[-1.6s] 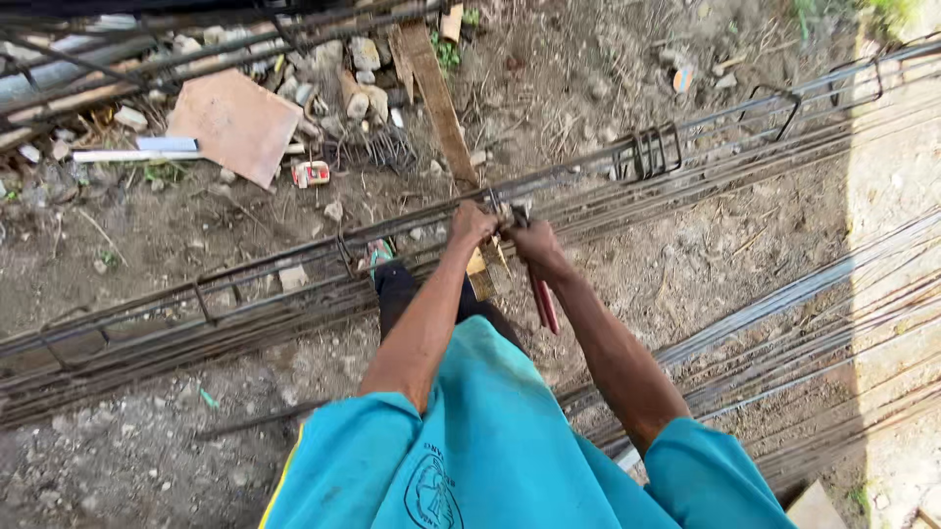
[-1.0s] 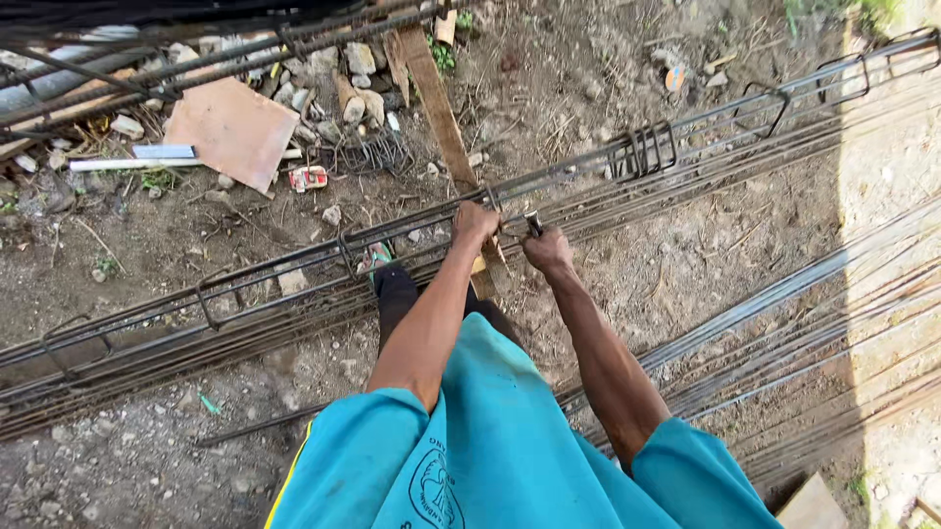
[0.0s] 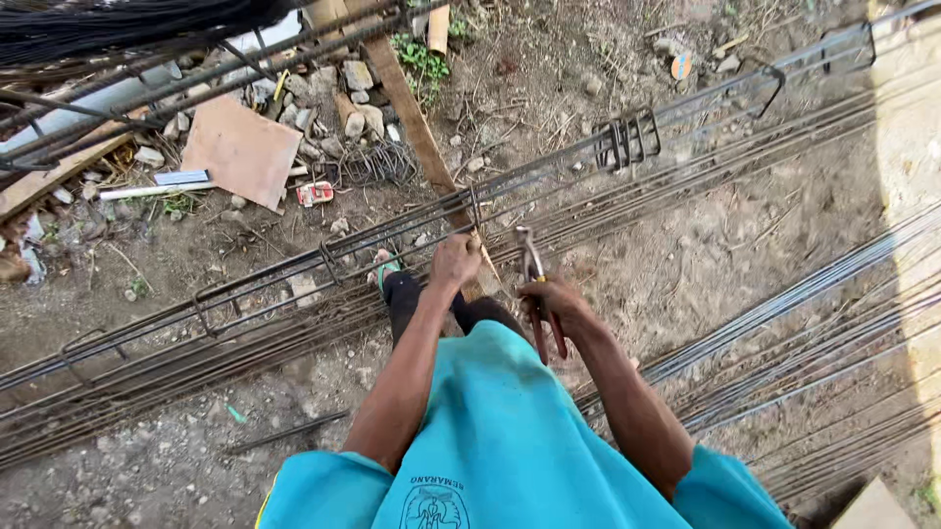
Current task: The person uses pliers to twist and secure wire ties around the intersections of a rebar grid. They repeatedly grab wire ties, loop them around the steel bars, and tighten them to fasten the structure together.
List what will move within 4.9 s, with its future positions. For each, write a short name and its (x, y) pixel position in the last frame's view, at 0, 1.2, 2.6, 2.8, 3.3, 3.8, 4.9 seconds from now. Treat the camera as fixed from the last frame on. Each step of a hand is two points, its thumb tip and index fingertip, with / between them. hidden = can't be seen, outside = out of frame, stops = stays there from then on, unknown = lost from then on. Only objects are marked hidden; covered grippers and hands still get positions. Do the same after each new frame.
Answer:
red-handled pliers: (537, 287) (509, 294) (586, 274) (534, 244) (547, 208) (505, 180) (417, 207)
left hand: (473, 245)/(476, 261) (519, 241)/(500, 252) (420, 224)/(417, 226) (404, 216)/(397, 234) (409, 215)/(395, 226) (399, 223)/(392, 223) outside
right hand: (522, 289)/(526, 287) (502, 317)/(503, 324) (571, 282)/(579, 281) (516, 262)/(529, 231) (529, 202)/(539, 191) (494, 158)/(491, 167) (386, 177)/(388, 196)

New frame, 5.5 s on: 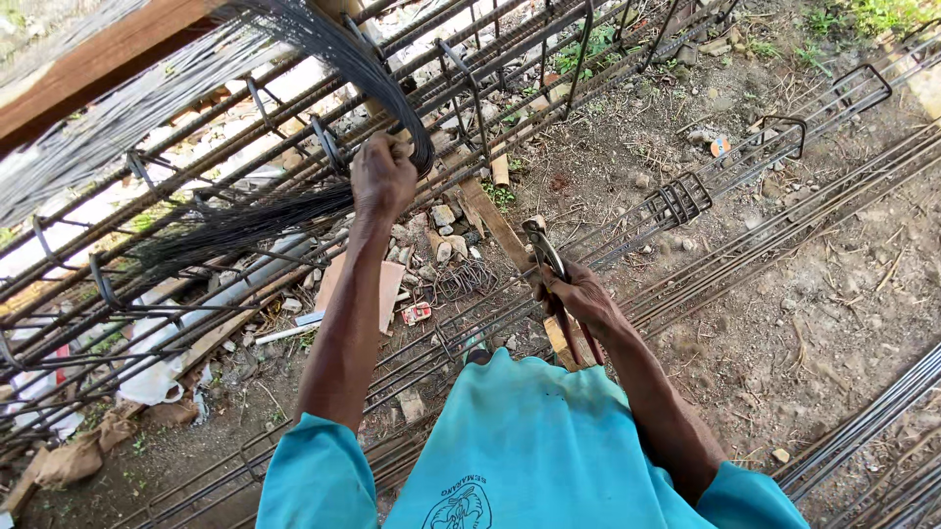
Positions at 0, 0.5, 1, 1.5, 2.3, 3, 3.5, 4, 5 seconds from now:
red-handled pliers: (556, 279) (557, 281) (560, 285) (555, 280) (561, 286) (554, 268) (457, 179) (464, 166) outside
left hand: (396, 145)/(404, 150) (411, 150)/(409, 157) (395, 143)/(396, 152) (399, 138)/(401, 148) (390, 134)/(387, 145) (380, 120)/(377, 139) (405, 164)/(409, 159) (425, 175)/(411, 160) (554, 219)/(578, 226)
right hand: (538, 265)/(533, 280) (537, 266)/(535, 281) (542, 267)/(539, 282) (533, 263)/(530, 278) (538, 268)/(537, 283) (535, 253)/(532, 269) (410, 134)/(428, 163) (431, 128)/(436, 137) (878, 352)/(885, 346)

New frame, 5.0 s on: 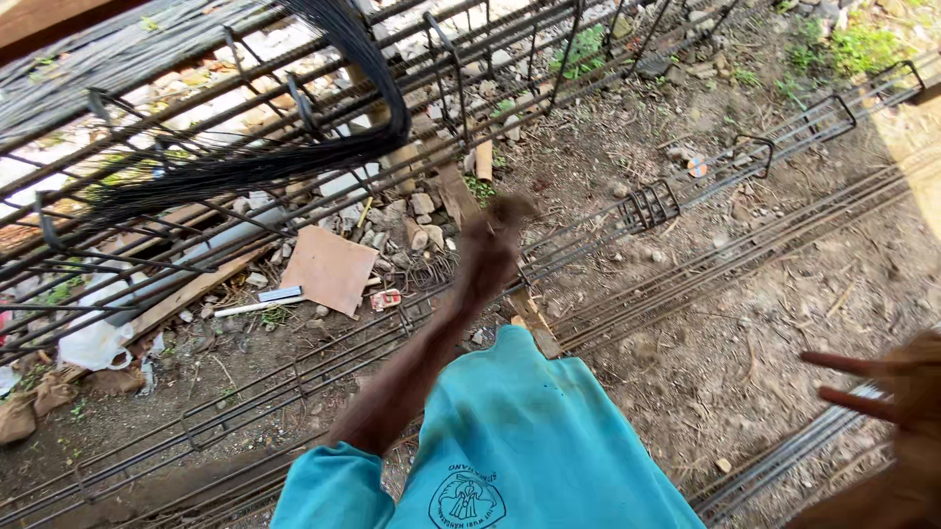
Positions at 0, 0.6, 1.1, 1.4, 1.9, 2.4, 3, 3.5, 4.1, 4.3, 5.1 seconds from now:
red-handled pliers: (890, 386) (654, 382) (607, 346) (561, 320) (553, 357) (494, 343) (545, 327) (578, 291) (569, 273) (560, 270) (535, 261)
thin black tie wire strand: hidden (561, 262) (542, 287) (522, 283) (484, 322) (449, 298) (471, 259) (508, 260) (512, 264) (513, 270) (514, 256)
left hand: (517, 198)/(541, 208) (533, 227)/(571, 234) (508, 228)/(535, 242) (467, 238)/(505, 241) (386, 261)/(433, 249) (429, 272)/(435, 254) (479, 252)/(477, 259) (507, 260)/(504, 262) (511, 255)/(505, 264) (508, 257)/(501, 273) (509, 242)/(511, 254)
right hand: (804, 348)/(810, 342) (634, 379)/(644, 390) (595, 350)/(590, 340) (549, 326)/(548, 333) (553, 362)/(535, 350) (485, 342)/(477, 334) (531, 326)/(531, 329) (572, 296)/(569, 292) (566, 281)/(563, 274) (553, 276)/(549, 271) (518, 259)/(531, 262)

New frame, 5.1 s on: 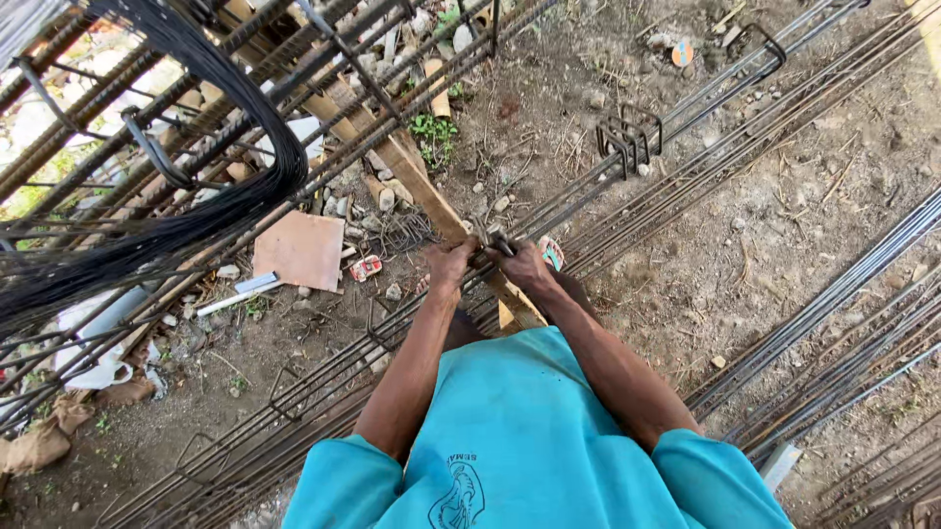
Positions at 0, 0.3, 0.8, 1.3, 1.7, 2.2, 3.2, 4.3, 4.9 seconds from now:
red-handled pliers: (506, 247) (506, 239) (505, 249) (501, 251) (509, 253) (507, 250) (506, 253) (517, 277) (520, 288)
thin black tie wire strand: (481, 247) (484, 244) (487, 245) (485, 250) (492, 252) (490, 251) (489, 259) (504, 266) (496, 258)
left hand: (472, 233)/(477, 245) (485, 232)/(481, 255) (489, 241)/(487, 243) (492, 246)/(491, 250) (482, 253)/(482, 254) (479, 238)/(477, 242) (487, 240)/(490, 248) (516, 246)/(515, 257) (506, 248)/(505, 257)
right hand: (485, 251)/(502, 246) (475, 250)/(502, 239) (482, 248)/(498, 241) (489, 262)/(485, 261) (498, 260)/(494, 258) (496, 258)/(494, 254) (495, 264)/(496, 259) (507, 293)/(517, 296) (488, 277)/(487, 275)

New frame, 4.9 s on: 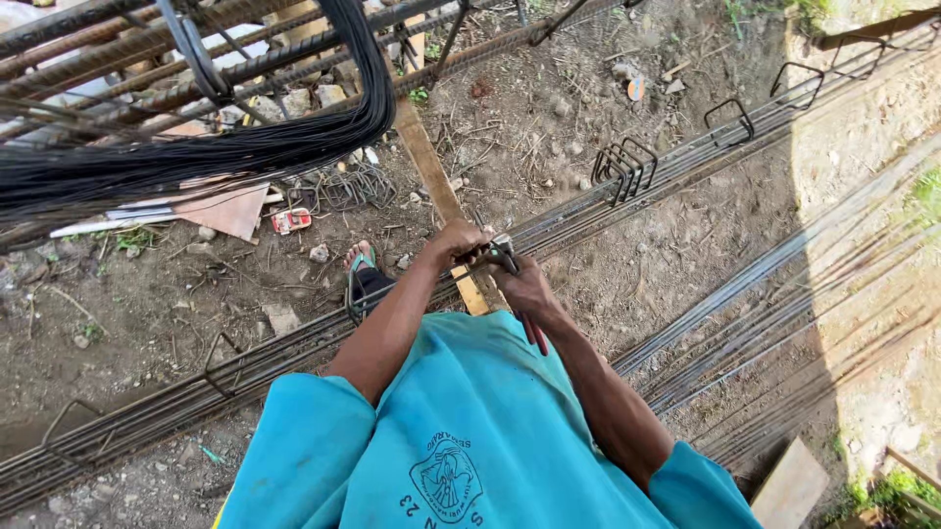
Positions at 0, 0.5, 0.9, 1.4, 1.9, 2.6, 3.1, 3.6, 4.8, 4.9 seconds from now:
red-handled pliers: (516, 287) (522, 294) (529, 286) (529, 264) (534, 256) (535, 269) (529, 283) (542, 259) (461, 367) (464, 377)
thin black tie wire strand: (484, 250) (482, 246) (477, 245) (470, 244) (467, 238) (517, 253) (511, 259) (541, 254) (426, 346) (423, 349)
left hand: (486, 240)/(483, 248) (472, 243)/(473, 234) (464, 234)/(465, 231) (464, 241)/(467, 242) (473, 242)/(472, 232) (522, 245)/(524, 240) (513, 250)/(513, 244) (540, 257)/(527, 256) (429, 343)/(433, 343) (425, 352)/(430, 351)
right hand: (487, 270)/(483, 267) (498, 264)/(494, 270) (520, 291)/(508, 279) (529, 264)/(526, 263) (518, 259)/(523, 264) (507, 266)/(540, 268) (510, 282)/(513, 291) (544, 273)/(555, 265) (469, 389)/(487, 380) (467, 415)/(485, 395)

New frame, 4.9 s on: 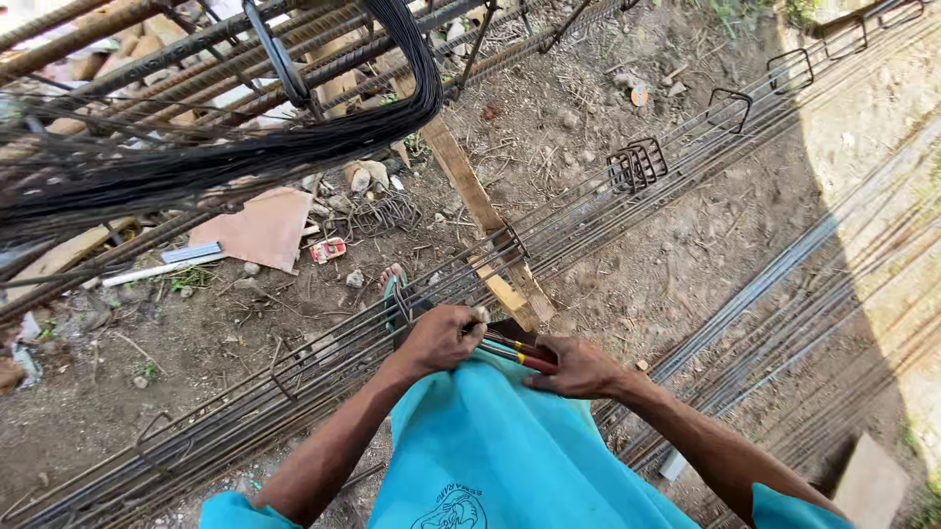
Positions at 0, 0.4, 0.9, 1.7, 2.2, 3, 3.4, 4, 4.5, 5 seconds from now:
red-handled pliers: (518, 350) (565, 417) (573, 406) (471, 352) (452, 306) (402, 277) (405, 281) (405, 281) (406, 277) (412, 285)
thin black tie wire strand: (478, 323) (563, 425) (537, 444) (376, 319) (386, 298) (385, 292) (383, 292) (379, 292) (389, 295) (395, 294)
left hand: (480, 325)/(484, 326) (577, 421)/(564, 420) (533, 445)/(532, 448) (390, 314)/(383, 308) (386, 292)/(380, 306) (384, 285)/(377, 302) (377, 283)/(378, 290) (371, 281)/(376, 285) (383, 288)/(385, 288) (390, 290)/(390, 295)
right hand: (526, 383)/(539, 366) (550, 389)/(549, 401) (570, 416)/(558, 412) (471, 363)/(462, 352) (448, 321)/(446, 318) (395, 300)/(397, 294) (395, 303)/(398, 293) (389, 300)/(400, 299) (397, 294)/(405, 288) (394, 300)/(408, 290)

